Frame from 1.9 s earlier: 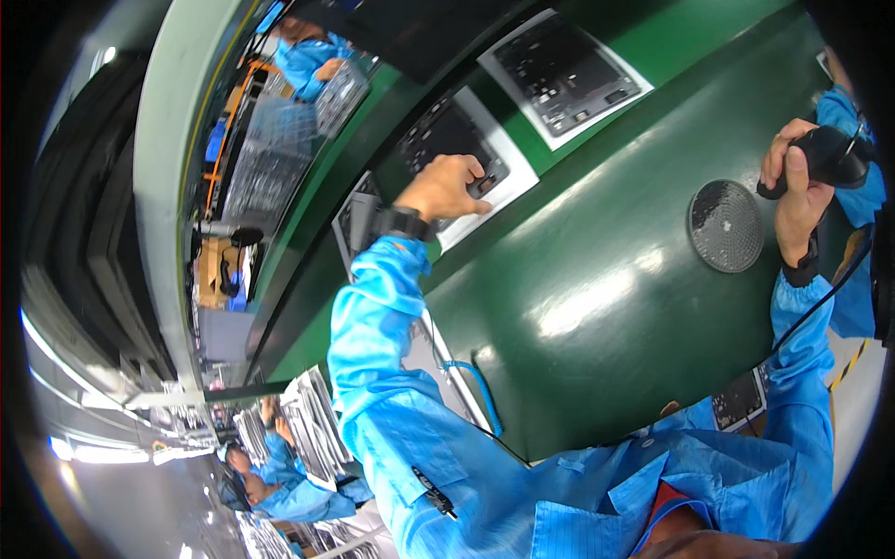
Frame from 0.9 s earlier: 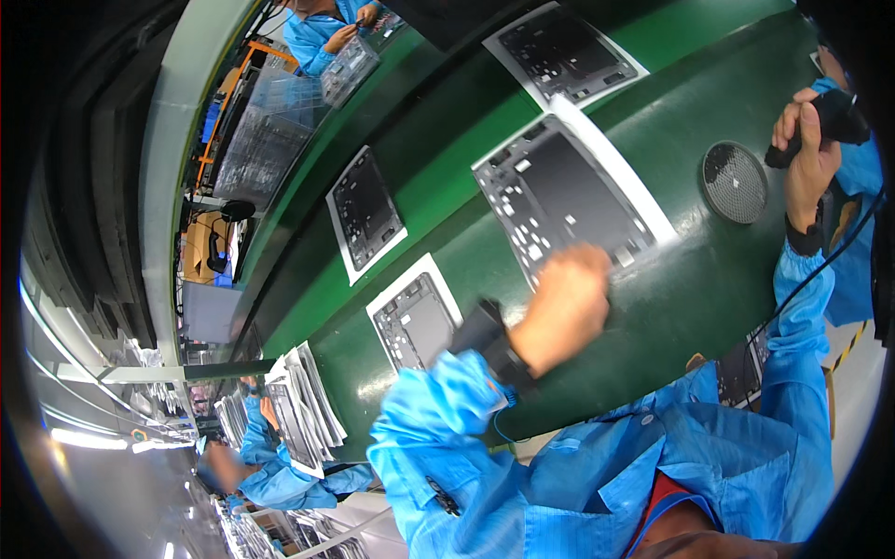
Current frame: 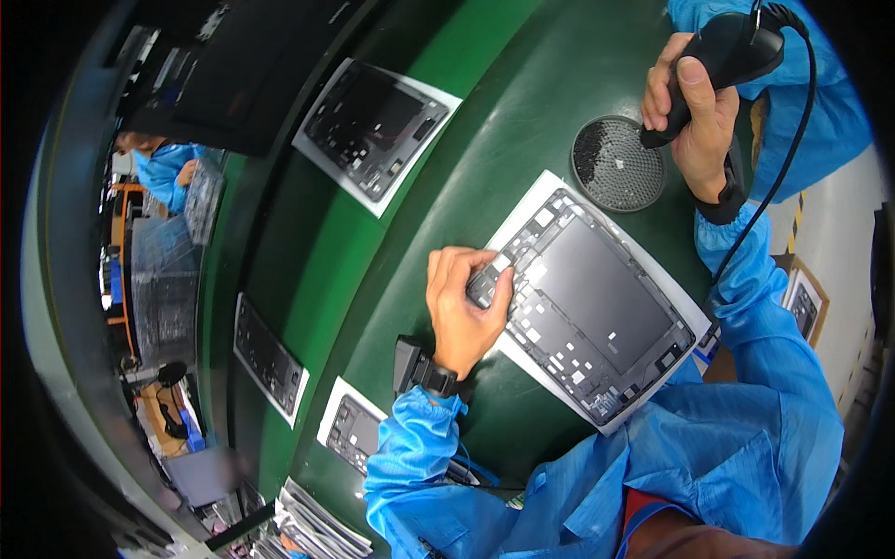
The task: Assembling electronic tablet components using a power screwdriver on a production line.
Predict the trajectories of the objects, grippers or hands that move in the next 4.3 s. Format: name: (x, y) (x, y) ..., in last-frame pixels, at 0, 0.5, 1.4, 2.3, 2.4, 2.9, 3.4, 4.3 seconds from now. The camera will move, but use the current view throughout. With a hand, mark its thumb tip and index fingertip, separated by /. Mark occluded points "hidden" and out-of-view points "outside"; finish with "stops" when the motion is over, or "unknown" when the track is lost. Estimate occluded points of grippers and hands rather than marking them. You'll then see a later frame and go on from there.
black power screwdriver: (720, 63) (706, 50) (665, 78) (531, 166) (532, 166) (533, 172) (532, 179) (711, 37)
left hand: (504, 270)/(492, 257) (510, 272)/(500, 256) (520, 264)/(507, 251) (524, 260)/(510, 251) stops
right hand: (695, 63)/(664, 56) (678, 53)/(649, 50) (636, 90)/(580, 71) (491, 210)/(482, 185) (487, 213)/(479, 185) (483, 220)/(481, 195) (478, 225)/(482, 202) (678, 37)/(655, 35)

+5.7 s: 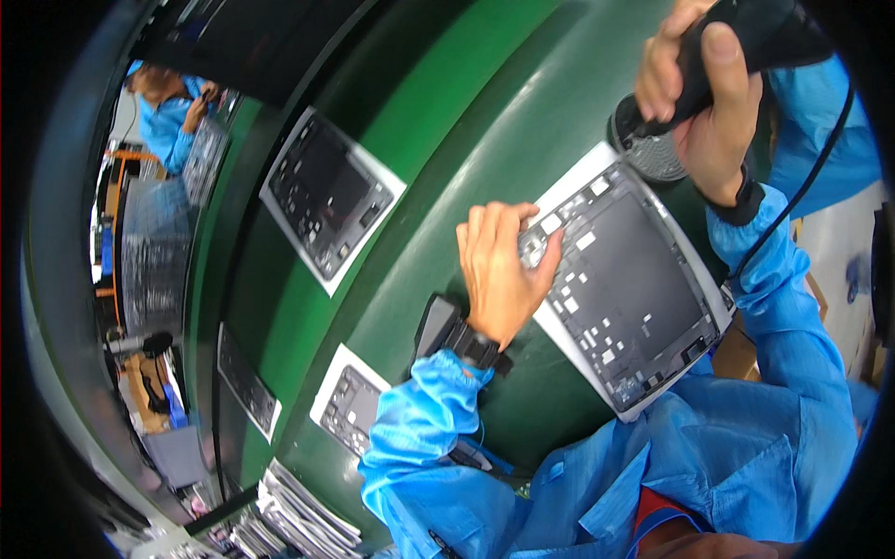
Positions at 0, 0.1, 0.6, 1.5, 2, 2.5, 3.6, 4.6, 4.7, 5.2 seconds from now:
black power screwdriver: (734, 49) (699, 79) (590, 125) (595, 138) (596, 145) (673, 89) (770, 55) (737, 42) (742, 38) (734, 48)
tablet chassis on white sheet: (625, 286) (614, 312) (540, 359) (522, 369) (552, 373) (581, 377) (345, 156) stops
tablet chassis on white sheet: hidden hidden hidden hidden hidden hidden outside (556, 273) (560, 277) (632, 332)
right hand: (725, 50)/(679, 38) (642, 89)/(595, 77) (532, 173)/(518, 156) (525, 188)/(519, 167) (524, 195)/(522, 178) (611, 100)/(567, 82) (722, 38)/(721, 30) (691, 41)/(696, 43) stops

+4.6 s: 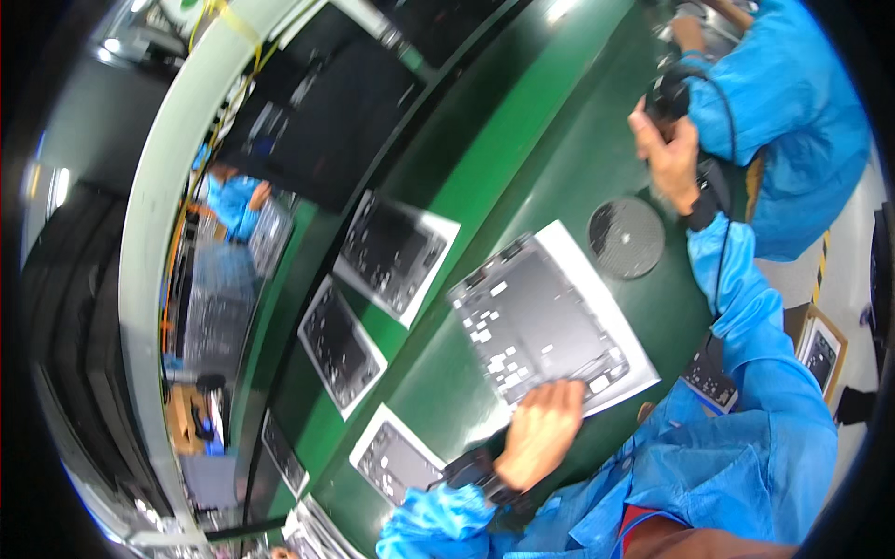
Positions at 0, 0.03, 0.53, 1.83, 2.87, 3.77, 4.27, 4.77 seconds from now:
black power screwdriver: (667, 101) (669, 95) (661, 110) (661, 116) (572, 193) (537, 231) (528, 234) (529, 235)
tablet chassis on white sheet: (543, 321) (546, 325) (599, 360) (599, 349) (596, 355) (593, 359) hidden hidden
left hand: (564, 410)/(570, 399) (571, 411)/(576, 401) (538, 337)/(505, 302) (541, 321)/(527, 300) (541, 310)/(530, 296) (543, 307)/(529, 296) unknown
right hand: (627, 118)/(634, 116) (627, 116)/(633, 114) (622, 124)/(630, 113) (628, 126)/(627, 127) (532, 216)/(529, 213) (502, 260)/(504, 253) (494, 261)/(498, 263) (496, 265)/(497, 248)

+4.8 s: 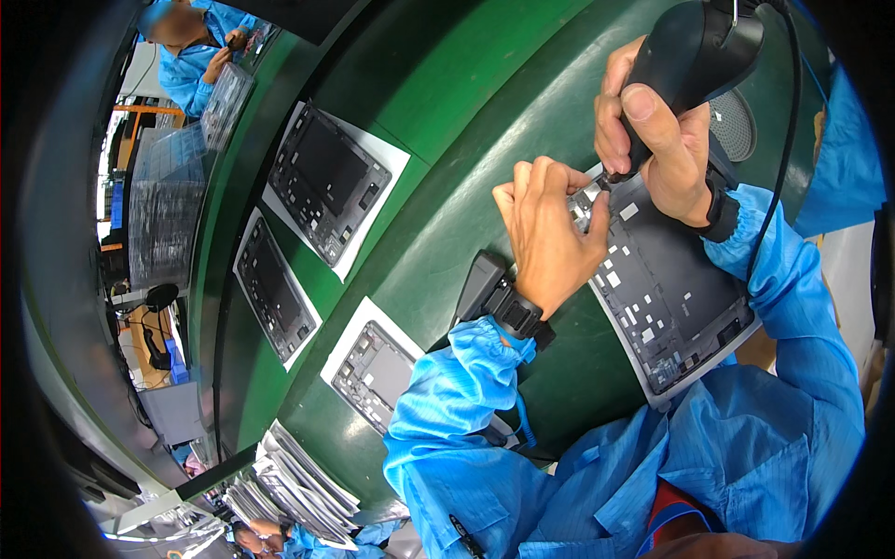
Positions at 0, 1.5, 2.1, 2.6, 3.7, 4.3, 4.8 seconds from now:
black power screwdriver: (685, 67) (689, 78) (819, 76) (807, 61) (637, 86) (635, 88) (641, 97)
tablet chassis on white sheet: hidden (668, 288) (667, 268) hidden (652, 294) (652, 296) (653, 301)
right hand: (631, 93)/(606, 81) (611, 112)/(603, 134) (797, 59)/(780, 47) (784, 49)/(766, 43) (578, 122)/(557, 116) (570, 129)/(555, 122) (571, 142)/(564, 146)

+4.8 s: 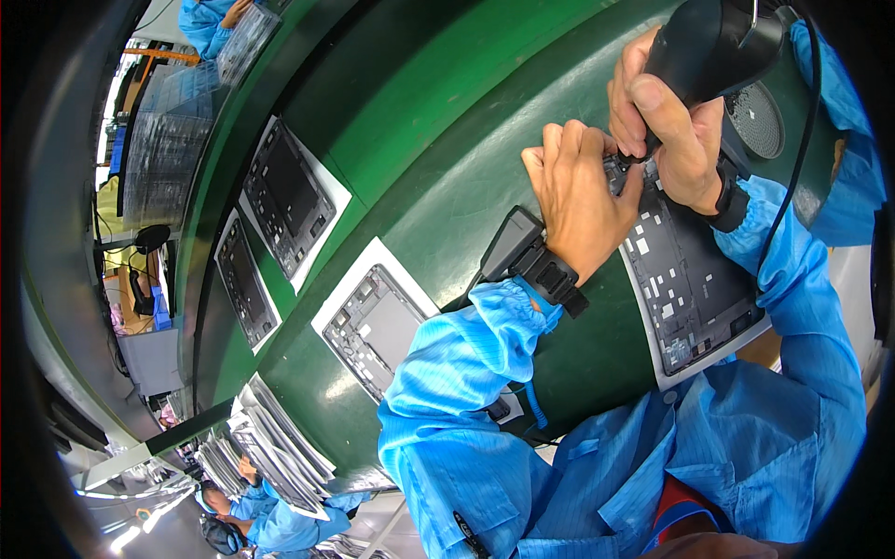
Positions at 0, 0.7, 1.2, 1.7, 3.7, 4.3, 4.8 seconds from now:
black power screwdriver: (706, 56) (740, 43) hidden hidden (789, 28) (786, 26) (746, 33)
tablet chassis on white sheet: (688, 266) (686, 261) (669, 234) (420, 65) (365, 104) stops
tablet chassis on white sheet: outside outside outside outside (745, 172) (739, 178) (713, 214)
left hand: (629, 170)/(613, 153) (634, 162)/(614, 129) (603, 124)/(600, 120) (349, 26)/(346, 23) (632, 159)/(632, 134) (634, 158)/(634, 133) (641, 151)/(636, 131)
right hand: (640, 81)/(626, 89) (692, 43)/(654, 31) unknown

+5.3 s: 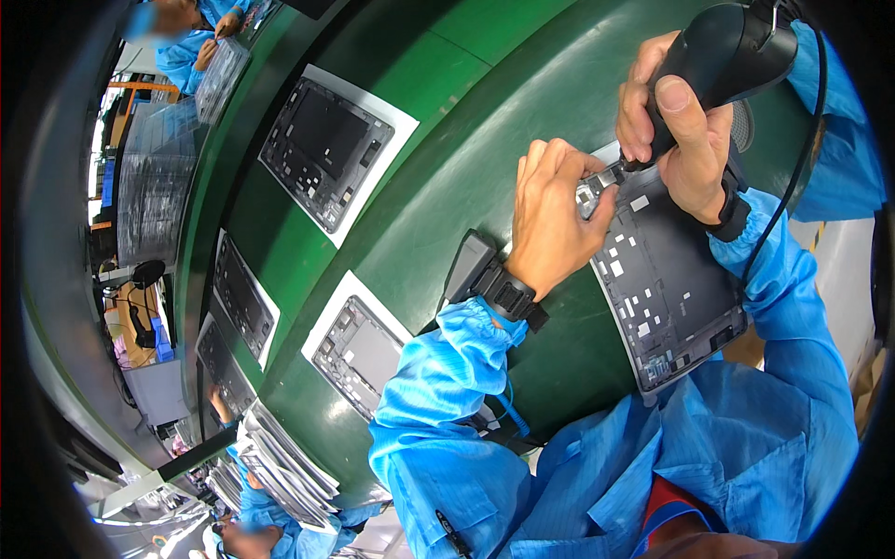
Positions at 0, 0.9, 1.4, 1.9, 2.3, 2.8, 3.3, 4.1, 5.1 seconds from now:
black power screwdriver: (716, 67) (720, 82) (712, 74) (799, 39) (795, 36) (789, 34) (792, 35) (683, 76) (677, 84)
tablet chassis on white sheet: (664, 277) (659, 281) (663, 276) (712, 240) (723, 225) (718, 227) (716, 242) (653, 291) (653, 299)
left hand: (606, 190)/(598, 174) (609, 190)/(600, 173) (609, 187)/(607, 165) (596, 205)/(615, 178) (598, 203)/(617, 176) (598, 206)/(616, 180) (601, 202)/(605, 175) (605, 191)/(580, 177) (606, 189)/(584, 172)
right hand: (676, 84)/(636, 67) (648, 102)/(633, 94) (650, 99)/(628, 82) (772, 28)/(753, 18) (765, 16)/(758, 16) (762, 18)/(747, 13) (765, 15)/(756, 13) (619, 111)/(589, 93) (598, 127)/(591, 114)

